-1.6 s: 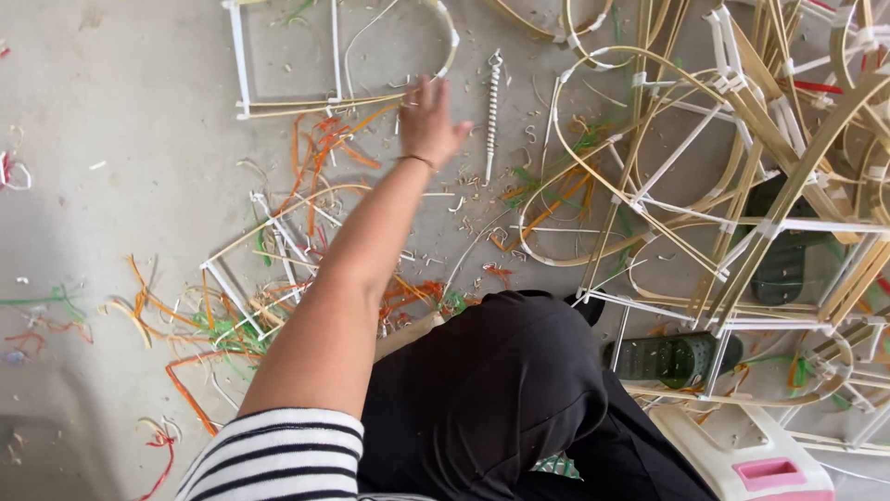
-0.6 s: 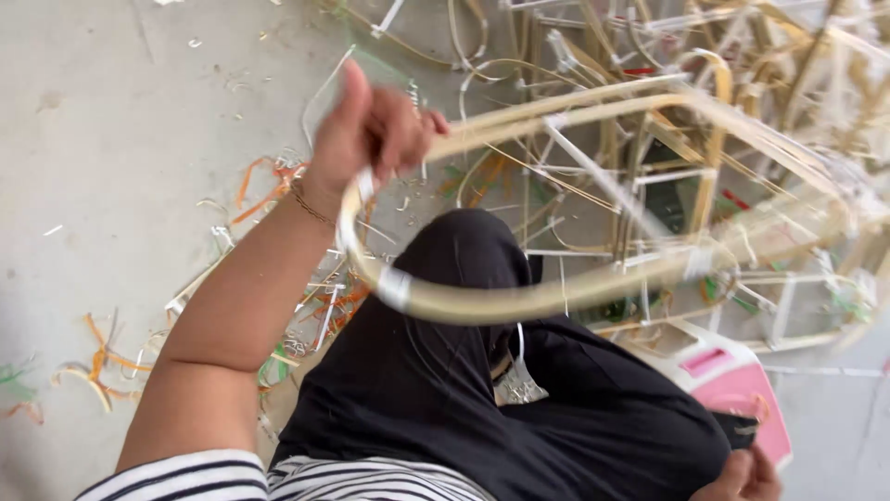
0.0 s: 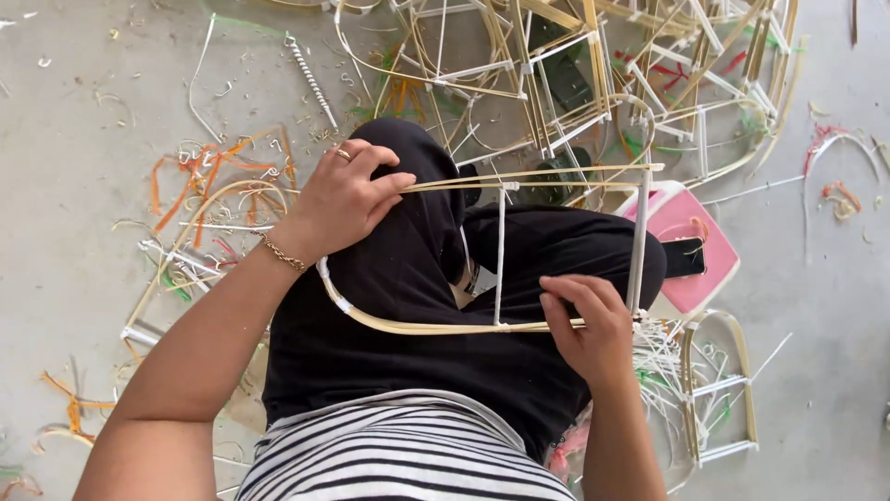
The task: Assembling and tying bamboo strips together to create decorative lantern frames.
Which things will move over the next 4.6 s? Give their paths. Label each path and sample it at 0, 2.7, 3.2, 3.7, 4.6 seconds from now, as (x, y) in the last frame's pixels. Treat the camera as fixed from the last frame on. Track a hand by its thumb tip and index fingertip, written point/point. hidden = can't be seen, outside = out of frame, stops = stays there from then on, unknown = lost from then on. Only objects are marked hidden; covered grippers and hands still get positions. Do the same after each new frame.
double arched bamboo frame with white ties: (498, 255) (500, 319) stops
single arched bamboo frame with white crossbars: (202, 264) (227, 299) (233, 306) (195, 254) (301, 202)
broken U-shaped bamboo frame piece: hidden (300, 320) (300, 320) (251, 259) (218, 299)
left hand: (400, 203)/(411, 183) (275, 320)/(264, 317) (262, 327)/(257, 323) (217, 297)/(216, 299) (194, 300)/(192, 293)
right hand: (552, 292)/(554, 279) (649, 210)/(638, 203) (585, 233)/(583, 224) (605, 241)/(601, 233) (466, 187)/(491, 90)

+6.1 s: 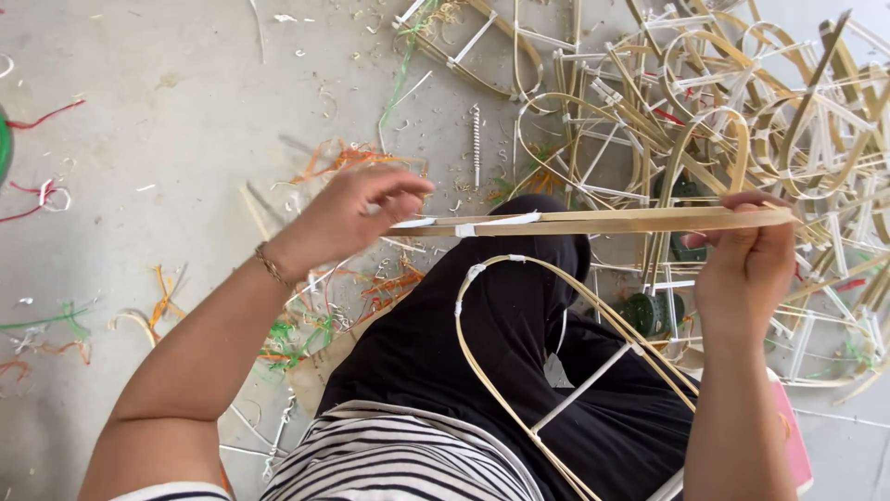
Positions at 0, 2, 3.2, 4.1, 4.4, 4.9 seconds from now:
single arched bamboo frame with white crossbars: (556, 223) hidden (654, 165) (707, 140) (688, 160) (615, 203)
left hand: (418, 207)/(426, 187) (395, 63)/(396, 89) (602, 73)/(622, 91) (587, 247)/(591, 236) (563, 251)/(576, 237) (567, 294)/(577, 263)
right hand: (749, 207)/(730, 210) (433, 217)/(414, 180) outside/(843, 208) (726, 286)/(774, 237) (629, 277)/(671, 228) (600, 304)/(632, 315)

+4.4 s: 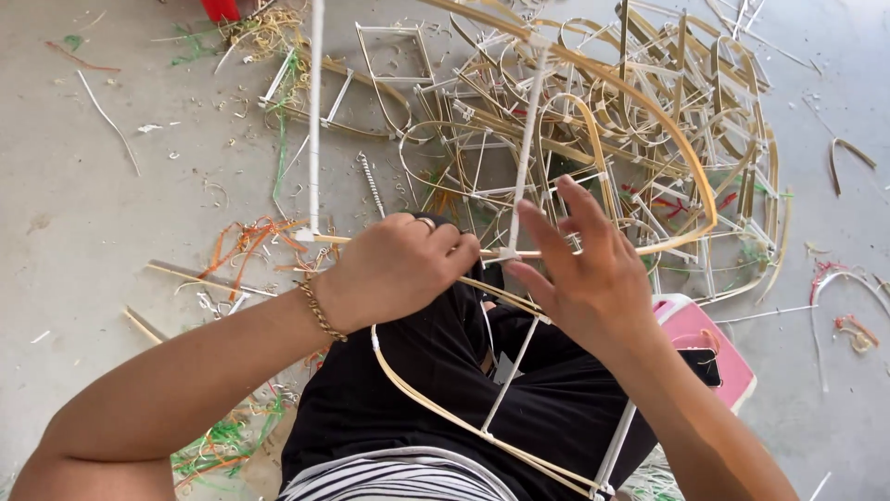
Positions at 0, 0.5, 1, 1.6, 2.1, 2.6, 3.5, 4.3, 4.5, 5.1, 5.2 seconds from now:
single arched bamboo frame with white crossbars: (521, 146) (487, 200) (449, 236) (455, 300) (415, 267) (404, 280) (448, 307) (418, 279) (417, 270) (430, 285) (434, 280)
left hand: (452, 261)/(458, 245) (474, 297)/(473, 265) (412, 306)/(403, 295) (420, 434)/(413, 406) (427, 396)/(379, 380) (426, 425)/(387, 404) (433, 465)/(396, 432) (427, 397)/(391, 397) (439, 346)/(407, 352) (402, 363)/(387, 355) (395, 354)/(385, 347)
right hand: (511, 265)/(527, 211) (512, 292)/(541, 292) (720, 296)/(633, 270) (451, 443)/(480, 400) (452, 399)/(479, 384) (468, 423)/(468, 411) (486, 472)/(489, 457) (455, 400)/(482, 397) (461, 347)/(486, 348) (453, 359)/(446, 343) (439, 358)/(438, 339)

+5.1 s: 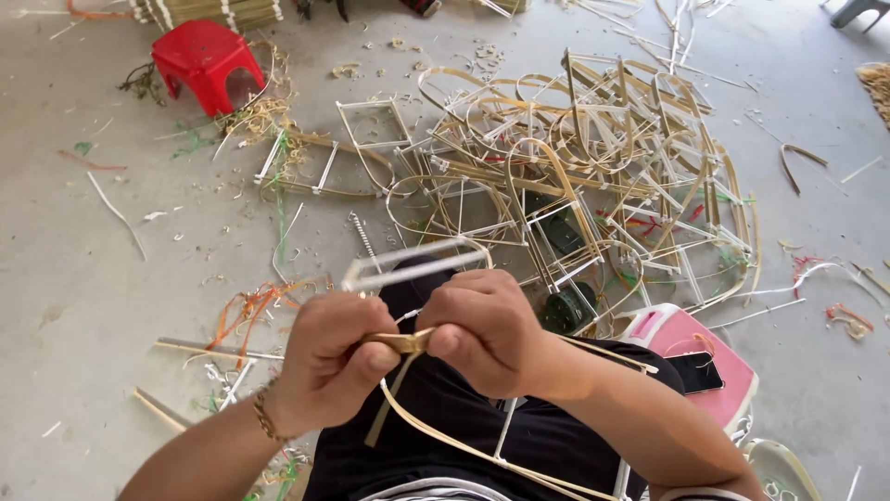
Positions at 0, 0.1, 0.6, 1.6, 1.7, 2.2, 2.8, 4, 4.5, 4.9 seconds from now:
single arched bamboo frame with white crossbars: (414, 285) (418, 281) (492, 270) (476, 206) (476, 201) (421, 205) (415, 248) (352, 219) (383, 231) (377, 230)
left hand: (395, 354)/(382, 355) (388, 346)/(380, 348) (306, 273)/(333, 149) (484, 331)/(466, 319) (474, 324)/(457, 314) (467, 322)/(465, 293) (431, 388)/(451, 326) (399, 352)/(440, 328) (441, 318)/(451, 272) (432, 358)/(437, 331)
right hand: (435, 340)/(433, 337) (423, 340)/(426, 333) (821, 178)/(693, 228) (555, 340)/(564, 303) (540, 353)/(554, 333) (493, 356)/(480, 366) (490, 410)/(473, 396) (561, 238)/(540, 246) (555, 341)/(566, 319) (512, 393)/(486, 343)

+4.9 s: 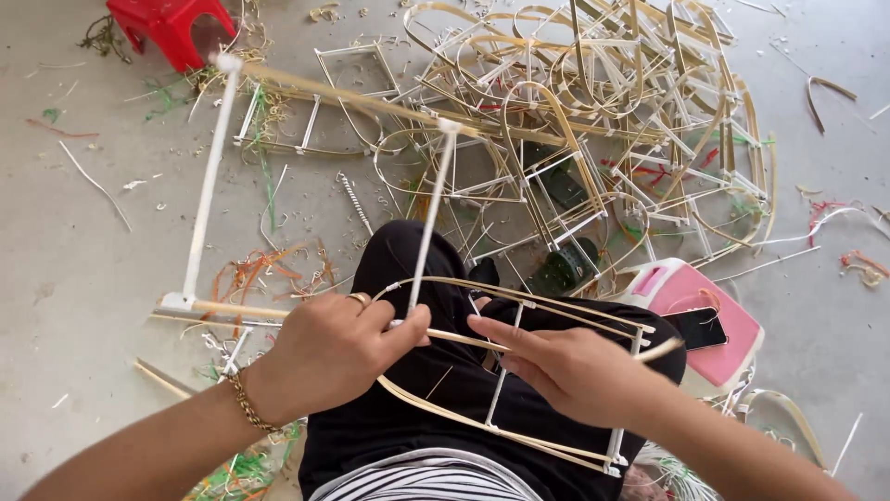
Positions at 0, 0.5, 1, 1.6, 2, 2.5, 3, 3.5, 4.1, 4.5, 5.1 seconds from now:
double arched bamboo frame with white ties: (503, 366) (503, 366) (503, 366) (503, 366) (503, 366) (503, 366) (503, 366) (503, 366) (503, 366) (519, 339) (513, 355)
single arched bamboo frame with white crossbars: (341, 216) (263, 182) (361, 317) (381, 268) (402, 310) (386, 399) (444, 207) (154, 224) (215, 335) stops
white wrapped crossbar stick: hidden hidden hidden hidden hidden hidden hidden (641, 336) (604, 311) (627, 332) (532, 332)
left hand: (416, 345)/(418, 316) (419, 300)/(425, 260) (387, 457)/(392, 429) (439, 359)/(489, 299) (430, 437)/(401, 426) (382, 341)/(387, 252) (459, 317)/(457, 294) (231, 277)/(233, 261) (536, 353)/(529, 345) (541, 287)/(542, 260) (524, 282)/(528, 277)
right hand: (503, 369)/(472, 320) (452, 355)/(443, 309) (531, 412)/(479, 394) (459, 371)/(452, 330) (471, 449)/(481, 428) (506, 476)/(523, 454) (535, 339)/(524, 276) (699, 384)/(688, 396) (651, 289)/(629, 281) (662, 305)/(631, 321) (536, 306)/(527, 332)

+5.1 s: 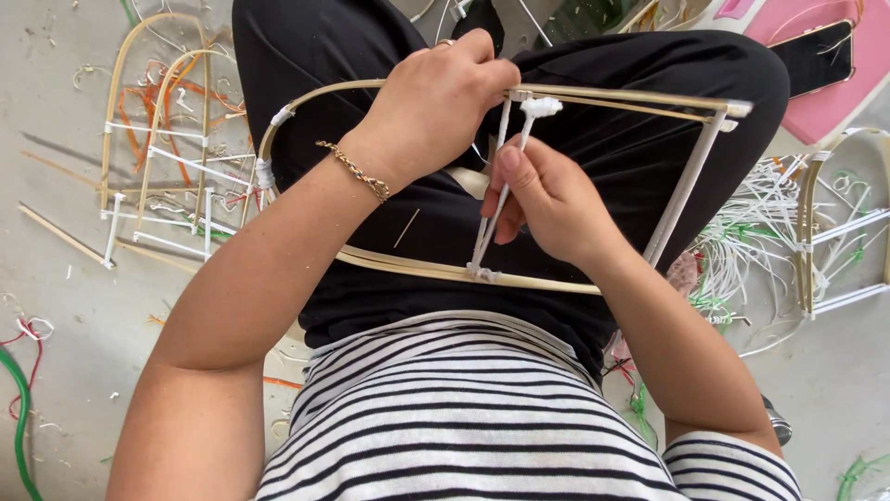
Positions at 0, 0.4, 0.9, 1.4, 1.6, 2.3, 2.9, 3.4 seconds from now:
double arched bamboo frame with white ties: (489, 188) (485, 204) (482, 200) (481, 204) stops
white wrapped crossbar stick: (506, 188) (488, 216) (480, 218) (469, 224) (467, 226) (467, 232) (468, 230) (484, 245)
left hand: (496, 95)/(502, 82) (483, 138)/(502, 99) (488, 195)/(495, 156) (488, 192)/(482, 172) (486, 199)/(480, 184) (488, 216)/(474, 200) (485, 220)/(465, 209) (483, 205)/(467, 173)
right hand: (511, 149)/(500, 184) (475, 196)/(485, 218) (473, 206)/(475, 217) (504, 183)/(506, 142) (577, 165)/(580, 152) (506, 187)/(499, 161) (507, 197)/(507, 195) (510, 230)/(497, 259)

